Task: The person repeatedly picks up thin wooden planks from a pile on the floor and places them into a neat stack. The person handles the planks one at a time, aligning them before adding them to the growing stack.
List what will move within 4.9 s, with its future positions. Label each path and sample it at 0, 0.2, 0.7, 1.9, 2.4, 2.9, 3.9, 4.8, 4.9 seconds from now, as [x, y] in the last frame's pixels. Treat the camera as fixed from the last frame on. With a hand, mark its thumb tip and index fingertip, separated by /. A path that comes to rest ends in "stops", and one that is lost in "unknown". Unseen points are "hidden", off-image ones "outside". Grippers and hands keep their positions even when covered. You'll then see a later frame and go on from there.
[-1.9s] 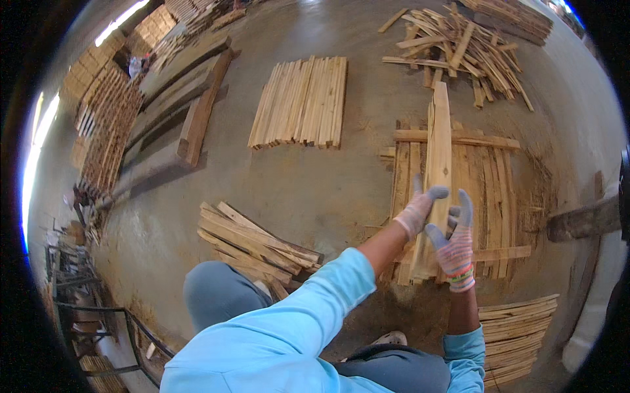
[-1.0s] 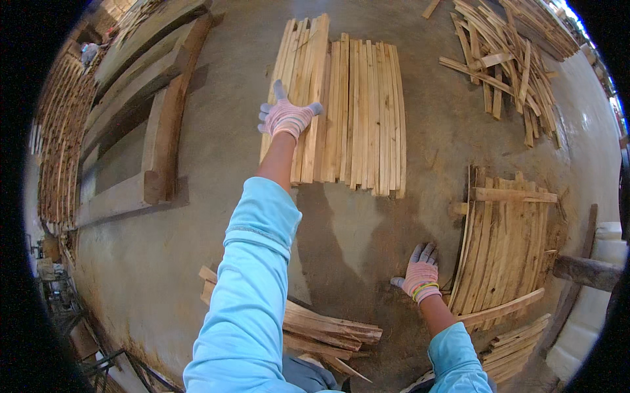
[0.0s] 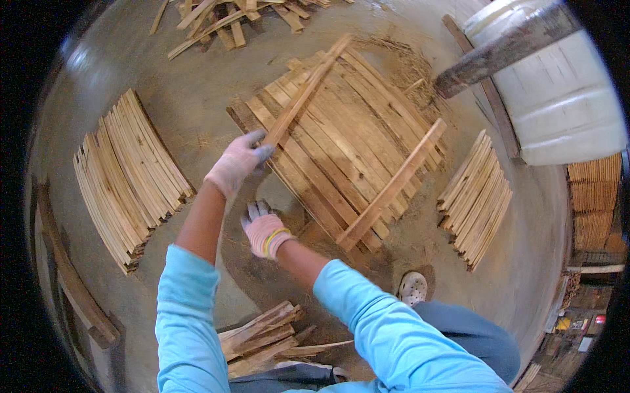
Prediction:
thin pale wooden plank: [304, 93] [300, 134] [312, 164] [320, 149] [377, 136] [392, 155] [391, 172] [263, 184] [261, 188]
thin tan wooden plank: [311, 95] [310, 135] [337, 163] [483, 98] [512, 238] [498, 228] [501, 228] hidden hidden
reddish-tan wooden plank: [394, 186] [394, 186] [394, 186] [394, 186] [394, 186] [405, 161] [424, 176] [294, 195] [292, 197]
left hand: [266, 149]/[263, 136] [291, 206]/[289, 189] [317, 252]/[317, 233] [331, 232]/[309, 210] [346, 216]/[330, 199] [365, 223]/[353, 205] [410, 218]/[398, 214] [311, 281]/[317, 248] [312, 284]/[320, 252]
right hand: [252, 244]/[249, 222] [312, 219]/[311, 209] [347, 221]/[334, 202] [498, 175]/[504, 163] [496, 262]/[493, 267] [480, 253]/[479, 257] [479, 222]/[481, 220] [377, 147]/[370, 137] [358, 154]/[351, 144]

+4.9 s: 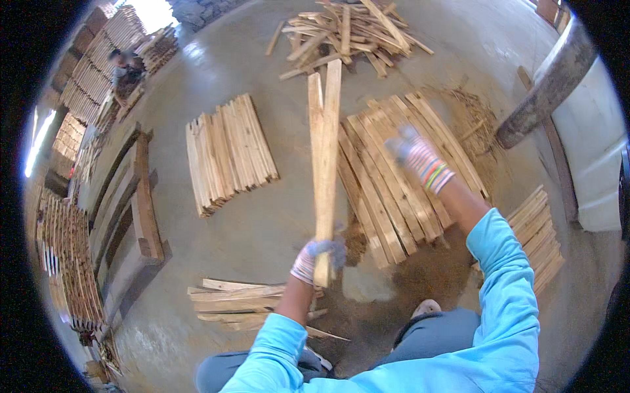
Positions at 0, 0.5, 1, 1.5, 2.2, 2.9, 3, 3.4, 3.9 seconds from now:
thin pale wooden plank: [318, 172] [320, 157] [320, 159] [219, 154] [212, 156] hidden hidden hidden hidden
reddish-tan wooden plank: [328, 172] [325, 157] [325, 159] [223, 139] [221, 152] [220, 163] [220, 163] hidden hidden
pale rough wooden plank: hidden hidden hidden [372, 187] [372, 187] [361, 182] [364, 182] [398, 185] [391, 189]
long smooth tan plank: hidden hidden hidden hidden hidden [325, 198] [325, 198] [348, 206] [346, 202]
left hand: [326, 241]/[343, 226] [337, 232]/[330, 220] [336, 233]/[322, 217] [248, 187]/[231, 179] [227, 174]/[213, 169] [331, 231]/[327, 221] [329, 232]/[327, 225] [361, 219]/[354, 210] [357, 211]/[354, 209]
right hand: [385, 164]/[387, 160] [307, 171]/[329, 167] [308, 166]/[331, 162] [322, 200]/[324, 183] [346, 229]/[347, 215] [365, 230]/[376, 215] [369, 213]/[377, 203] [399, 202]/[399, 207] [390, 246]/[390, 234]

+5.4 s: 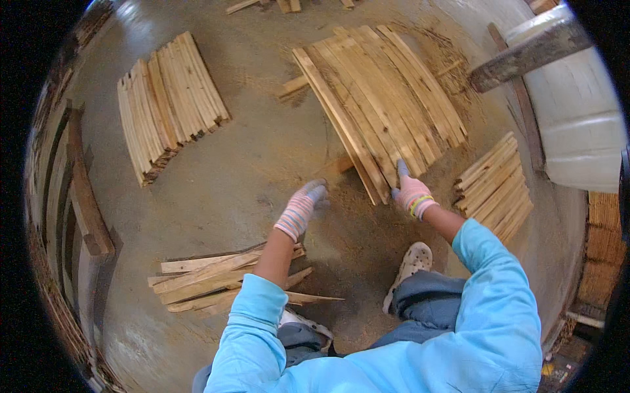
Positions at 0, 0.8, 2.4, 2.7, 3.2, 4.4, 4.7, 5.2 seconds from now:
pale rough wooden plank: [352, 123] [341, 131] [218, 246] [219, 248] [219, 254] stops
yellowish wooden plank: hidden [357, 115] [351, 113] [353, 116] [253, 172] [208, 240] stops
long smooth tan plank: [339, 126] [342, 121] [338, 127] [338, 127] [338, 127] [315, 130] [222, 239] [194, 241]
narrow knotty wooden plank: hidden hidden hidden [356, 120] [356, 120] [356, 120] [356, 120] [344, 113]
left hand: [323, 188]/[326, 181] [329, 159]/[331, 162] [215, 254]/[208, 243] [215, 251]/[210, 244] [266, 161]/[248, 153] [224, 251]/[213, 227] [244, 250]/[246, 226] [221, 228]/[212, 209]
right hand: [395, 192]/[405, 162] [368, 228]/[367, 221] [378, 179]/[373, 164] [371, 186]/[363, 171] [310, 247]/[304, 229] [343, 203]/[333, 181] [305, 234]/[296, 215] [386, 183]/[389, 153]

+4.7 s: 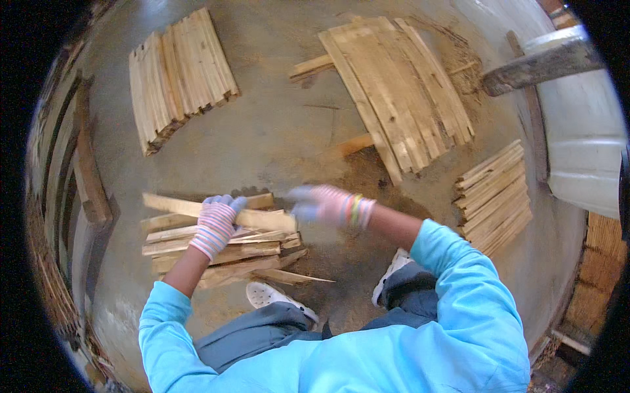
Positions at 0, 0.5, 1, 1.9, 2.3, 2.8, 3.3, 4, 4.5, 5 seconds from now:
long smooth tan plank: [219, 211] [192, 212] [204, 185] [205, 191] [158, 169] [157, 123] [182, 127] [266, 122] [314, 122] [321, 112]
narrow knotty wooden plank: [362, 106] [353, 98] [338, 109] [340, 106] [349, 109] [272, 144] [218, 261] stops
thin golden wooden plank: hidden hidden hidden hidden hidden [372, 99] [372, 99] [368, 86] [350, 82] [473, 95]
left hand: [240, 225]/[244, 200] [220, 202]/[212, 182] [233, 201]/[231, 174] [206, 179]/[198, 178] [175, 180]/[154, 163] [178, 156]/[157, 134] [195, 150]/[177, 126] [274, 136]/[264, 117] [320, 121]/[311, 113] [336, 124]/[313, 109]
right hand: [302, 213]/[295, 194] [388, 172]/[394, 144] [371, 147]/[365, 148] [364, 162]/[363, 150] [374, 146]/[360, 151] [319, 196]/[314, 179] [315, 164]/[324, 158] [383, 129]/[378, 122] [370, 140]/[372, 129] [473, 141]/[471, 120]

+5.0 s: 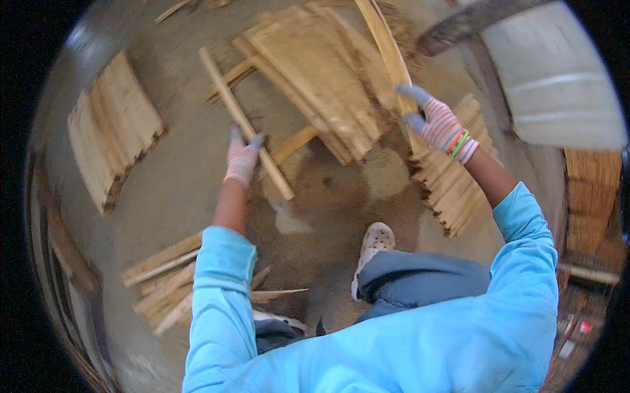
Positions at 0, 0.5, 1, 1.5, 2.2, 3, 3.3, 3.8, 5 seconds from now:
long smooth tan plank: [246, 126] [234, 130] [230, 132] [232, 137] [239, 128] stops
thin golden wooden plank: [393, 64] [455, 119] [447, 121] [444, 128] hidden hidden hidden hidden hidden
narrow pale wooden strip: [292, 100] [292, 100] [292, 100] [292, 100] [294, 99] [393, 90] [449, 116] [452, 129] [452, 129]
flat light-brown plank: hidden hidden hidden hidden [309, 93] [309, 93] [309, 93] [312, 95] [166, 245]
left hand: [262, 135]/[238, 125] [266, 158]/[236, 140] [265, 162]/[235, 146] [269, 159]/[243, 148] [276, 162]/[248, 147] [315, 171]/[305, 152] [343, 185]/[337, 167] [348, 188]/[344, 173] [206, 249]/[203, 227]
right hand: [409, 114]/[402, 91] [423, 131]/[431, 125] [430, 123]/[433, 118] [437, 129]/[445, 122] [324, 121]/[313, 111] [378, 140]/[381, 119] [430, 129]/[437, 123] [361, 149]/[373, 153] [379, 123]/[389, 110]

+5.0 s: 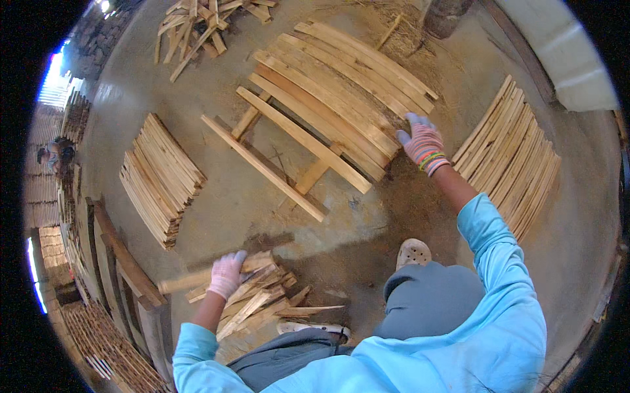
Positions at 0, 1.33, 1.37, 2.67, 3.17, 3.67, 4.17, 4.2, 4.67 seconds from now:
flat light-brown plank: [217, 273] [230, 279] stops
bark-faced wooden plank: [337, 93] [338, 96] [338, 96] [321, 106] [317, 102] [323, 113] [314, 116] [314, 115] [301, 127]
left hand: [249, 274]/[246, 257] [264, 273]/[260, 253] [264, 273]/[260, 253] [267, 273]/[261, 256] [269, 271]/[264, 255] [269, 273]/[264, 256] [265, 273]/[258, 256] [265, 273]/[259, 256] [269, 269]/[262, 255]
right hand: [395, 135]/[404, 118] [399, 113]/[377, 134] [396, 117]/[376, 136] [366, 173]/[363, 165] [369, 174]/[373, 151] [374, 146]/[362, 160] [364, 178]/[353, 169] [364, 179]/[352, 169] [363, 212]/[352, 190]

